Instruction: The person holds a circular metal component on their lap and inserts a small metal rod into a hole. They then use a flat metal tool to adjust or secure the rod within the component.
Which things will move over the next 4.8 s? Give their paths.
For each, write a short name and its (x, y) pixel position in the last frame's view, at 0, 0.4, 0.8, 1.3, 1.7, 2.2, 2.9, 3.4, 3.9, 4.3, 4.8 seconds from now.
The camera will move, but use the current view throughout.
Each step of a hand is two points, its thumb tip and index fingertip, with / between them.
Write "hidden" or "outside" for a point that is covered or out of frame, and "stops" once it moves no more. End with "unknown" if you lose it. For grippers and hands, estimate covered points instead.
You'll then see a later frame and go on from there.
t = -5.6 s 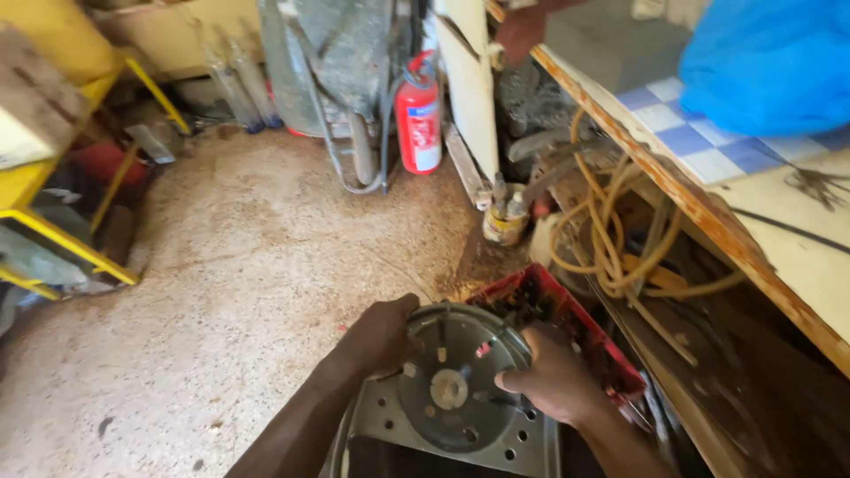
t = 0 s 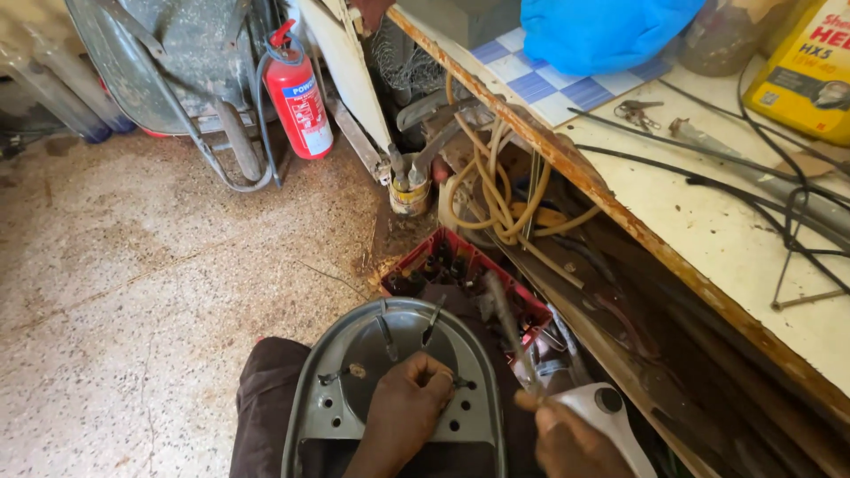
round grey metal component with tube frame: (396, 385) (387, 386) (390, 384) (383, 386) (384, 386) (384, 391) (388, 393) (393, 386) (399, 382) (405, 380) (414, 359)
flat metal hacksaw blade: (513, 335) (486, 398) (467, 389) (467, 389) (461, 392) (459, 394) (444, 377) (533, 318) (472, 322) (472, 317) (384, 339)
left hand: (446, 376)/(448, 390) (457, 370)/(449, 385) (438, 376)/(438, 388) (434, 385)/(430, 395) (432, 380)/(429, 390) (430, 384)/(429, 390) (436, 385)/(434, 395) (412, 368)/(410, 376) (493, 407)/(493, 431) (322, 374)/(311, 384) (315, 371)/(322, 363)
right hand: (549, 405)/(514, 385) (517, 426)/(496, 388) (508, 424)/(483, 394) (509, 421)/(473, 394) (506, 429)/(474, 398) (490, 419)/(463, 392) (478, 403)/(455, 379) (530, 378)/(520, 360) (481, 374)/(502, 396) (482, 371)/(497, 363) (422, 379)/(410, 365)

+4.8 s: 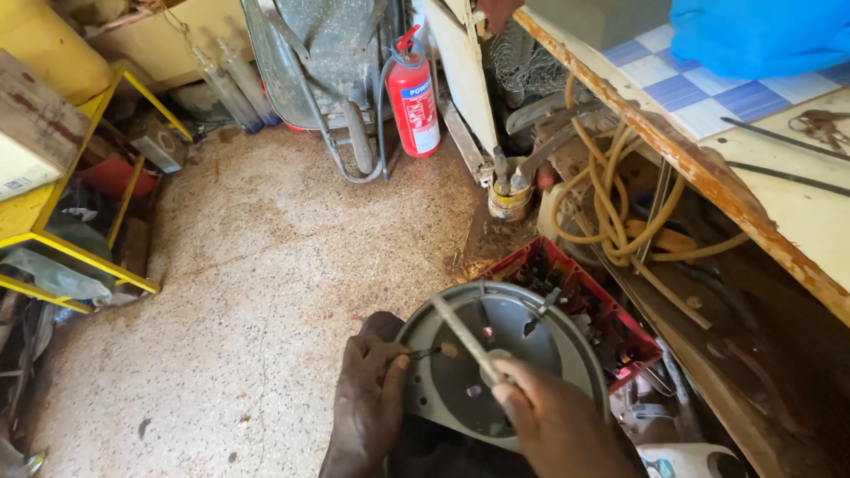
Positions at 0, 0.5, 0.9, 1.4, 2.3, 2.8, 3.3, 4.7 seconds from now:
round grey metal component with tube frame: (497, 368) (506, 377) (521, 383) (527, 385) (515, 386) (524, 388) (512, 382) (538, 340)
flat metal hacksaw blade: (469, 341) (429, 354) (407, 343) (411, 337) (413, 355) (432, 409) (665, 307) hidden
left hand: (402, 358)/(409, 352) (419, 362)/(417, 369) (420, 368)/(422, 368) (426, 366)/(429, 368) (418, 367)/(421, 372) (404, 356)/(407, 362) (407, 365)/(405, 369) (544, 402)/(546, 358)
right hand: (503, 390)/(491, 372) (480, 381)/(481, 395) (452, 376)/(461, 383) (443, 375)/(444, 369) (451, 389)/(459, 388) (449, 428)/(452, 428) (588, 340)/(592, 351) (610, 354)/(620, 349)

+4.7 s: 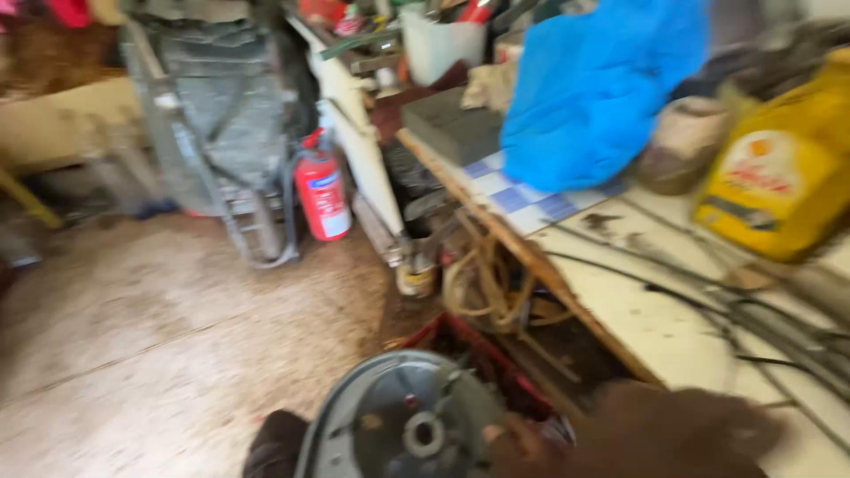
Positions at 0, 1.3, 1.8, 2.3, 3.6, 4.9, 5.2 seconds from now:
round grey metal component with tube frame: (418, 428) (319, 435) (328, 441) (324, 448) (349, 413) outside outside
flat metal hacksaw blade: hidden hidden hidden (397, 355) (324, 208) (398, 331) (422, 353)
long black cable tie: hidden hidden (235, 402) (170, 392) (318, 323) (382, 391) (387, 423)
left hand: outside/(425, 445) (224, 439)/(229, 465) (195, 416)/(188, 391) (235, 427)/(241, 383) (291, 362)/(313, 334) outside outside
right hand: (499, 426)/(508, 419) (400, 384)/(396, 372) (403, 389)/(393, 389) (412, 398)/(407, 388) (342, 290)/(355, 326) (382, 399)/(357, 411) (384, 438)/(367, 434)

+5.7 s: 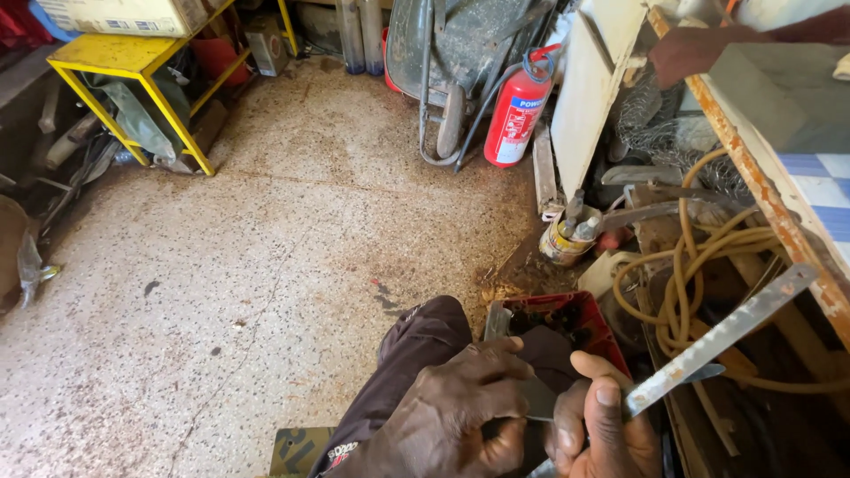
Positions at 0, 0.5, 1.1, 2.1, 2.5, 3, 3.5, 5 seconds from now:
round grey metal component with tube frame: (525, 398) (526, 393) (522, 368) (541, 417) (543, 336) (500, 326) (488, 314) (505, 320)
flat metal hacksaw blade: (711, 345) (743, 406) (737, 374) (800, 334) (663, 344) (617, 305) (599, 284) (550, 318)
long black cable tie: (664, 381) (642, 410) (645, 370) (643, 375) (468, 216) stops
left hand: (518, 414)/(522, 421) (514, 408)/(510, 413) (551, 408)/(548, 417) (568, 378)/(600, 379) (517, 258)/(525, 237) (471, 259)/(445, 274) (427, 294)/(425, 298) (521, 405)/(500, 367)
right hand: (604, 390)/(574, 361) (627, 392)/(592, 364) (613, 396)/(585, 384) (681, 369)/(657, 335) (588, 395)/(608, 375) (568, 345)/(593, 333) (554, 356)/(571, 323) (557, 377)/(533, 361)

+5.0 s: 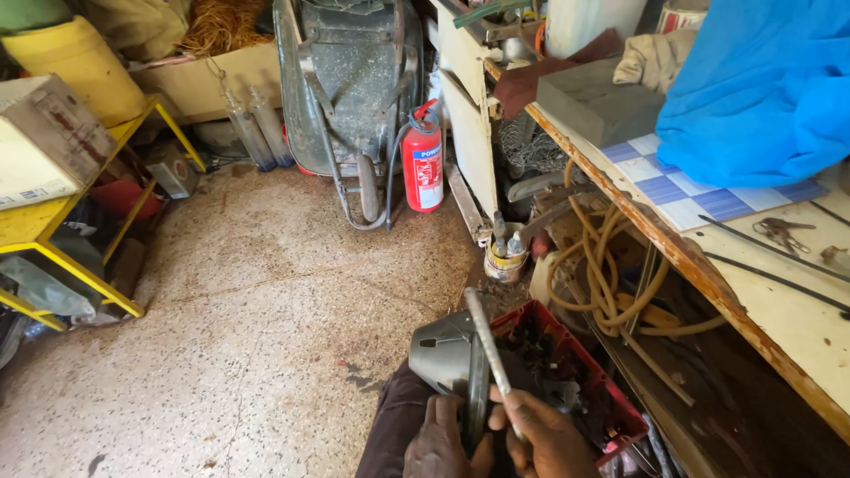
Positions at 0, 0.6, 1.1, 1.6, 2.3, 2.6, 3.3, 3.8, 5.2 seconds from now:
round grey metal component with tube frame: (454, 361) (492, 377) (439, 342) (434, 380) (433, 405) (442, 406) (449, 409) (449, 409) (460, 346)
flat metal hacksaw blade: (489, 345) (563, 336) (586, 317) (571, 319) (539, 361) (544, 349) (539, 350) (542, 345) (561, 284)
left hand: (494, 438)/(465, 408) (529, 464)/(499, 424) (392, 383)/(390, 382) (347, 361)/(367, 384) (395, 439)/(358, 374) (404, 438)/(383, 399) (406, 435)/(388, 408) (411, 432)/(378, 380) (375, 385)/(392, 418)
right hand: (511, 398)/(490, 390) (533, 387)/(527, 384) (529, 375)/(531, 361) (543, 381)/(532, 372) (507, 425)/(537, 425) (525, 411)/(565, 431) (511, 407)/(526, 399) (516, 407)/(531, 406) (542, 335)/(543, 343)

